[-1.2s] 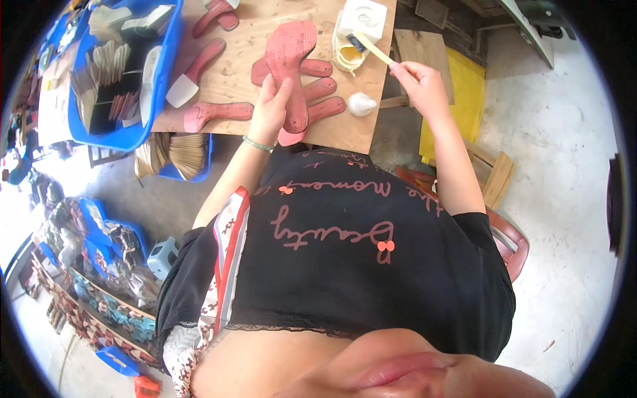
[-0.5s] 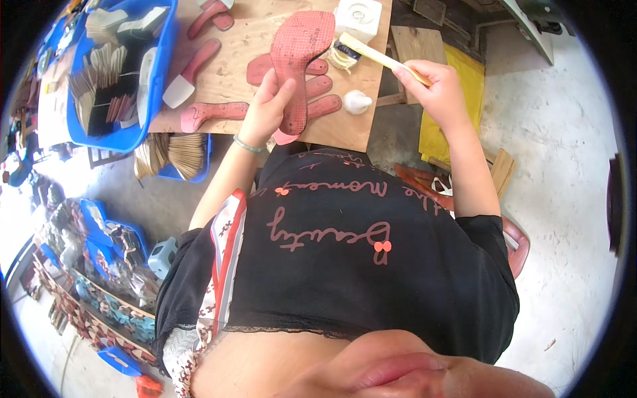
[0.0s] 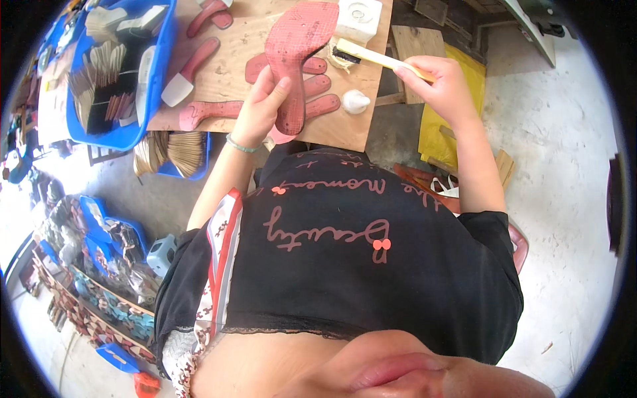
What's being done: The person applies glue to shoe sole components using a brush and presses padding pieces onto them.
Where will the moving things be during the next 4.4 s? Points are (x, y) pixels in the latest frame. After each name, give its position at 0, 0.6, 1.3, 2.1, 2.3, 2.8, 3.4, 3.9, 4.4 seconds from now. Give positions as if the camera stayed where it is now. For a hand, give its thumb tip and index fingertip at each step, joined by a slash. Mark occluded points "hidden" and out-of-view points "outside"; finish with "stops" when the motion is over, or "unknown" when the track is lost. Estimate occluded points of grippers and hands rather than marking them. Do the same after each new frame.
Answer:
red shoe sole with cream pad: (291, 60) (295, 62) (297, 69) (254, 91) (250, 98) (237, 101) (224, 93) (228, 95) (216, 84)
yellow glue brush: (381, 60) (387, 41) (344, 60) (319, 37) (249, 89) (283, 62) (289, 60) (306, 48) (287, 51)
left hand: (291, 79)/(301, 60) (291, 81)/(303, 61) (285, 92)/(294, 69) (236, 120)/(238, 95) (232, 125)/(236, 103) (219, 132)/(226, 112) (212, 124)/(213, 113) (216, 125)/(214, 117) (212, 85)/(218, 75)
right hand: (398, 71)/(402, 70) (403, 53)/(408, 55) (363, 75)/(373, 71) (336, 57)/(353, 53) (269, 94)/(283, 82) (292, 78)/(318, 74) (302, 78)/(328, 80) (311, 68)/(338, 69) (258, 102)/(298, 92)

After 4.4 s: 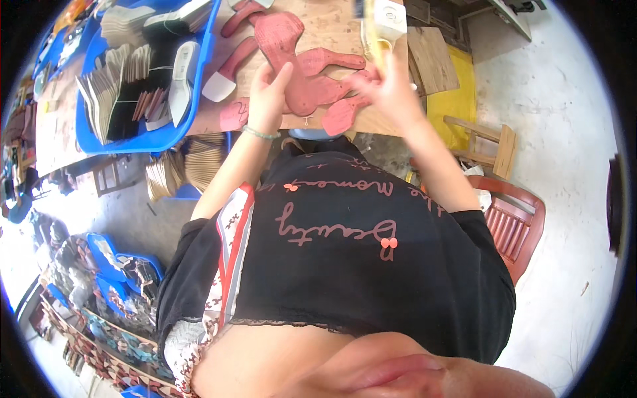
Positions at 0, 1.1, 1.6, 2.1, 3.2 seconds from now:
red shoe sole with cream pad: (290, 66) (293, 33) (286, 40) (314, 57) (349, 55)
yellow glue brush: (372, 36) (372, 45) (354, 46) (372, 42) outside
left hand: (289, 65)/(290, 58) (291, 49)/(278, 40) (295, 44)/(295, 38) (323, 66)/(320, 61) (357, 73)/(352, 63)
right hand: (349, 77)/(377, 72) (330, 68)/(342, 59) (332, 70)/(331, 73) (385, 59)/(403, 66) outside

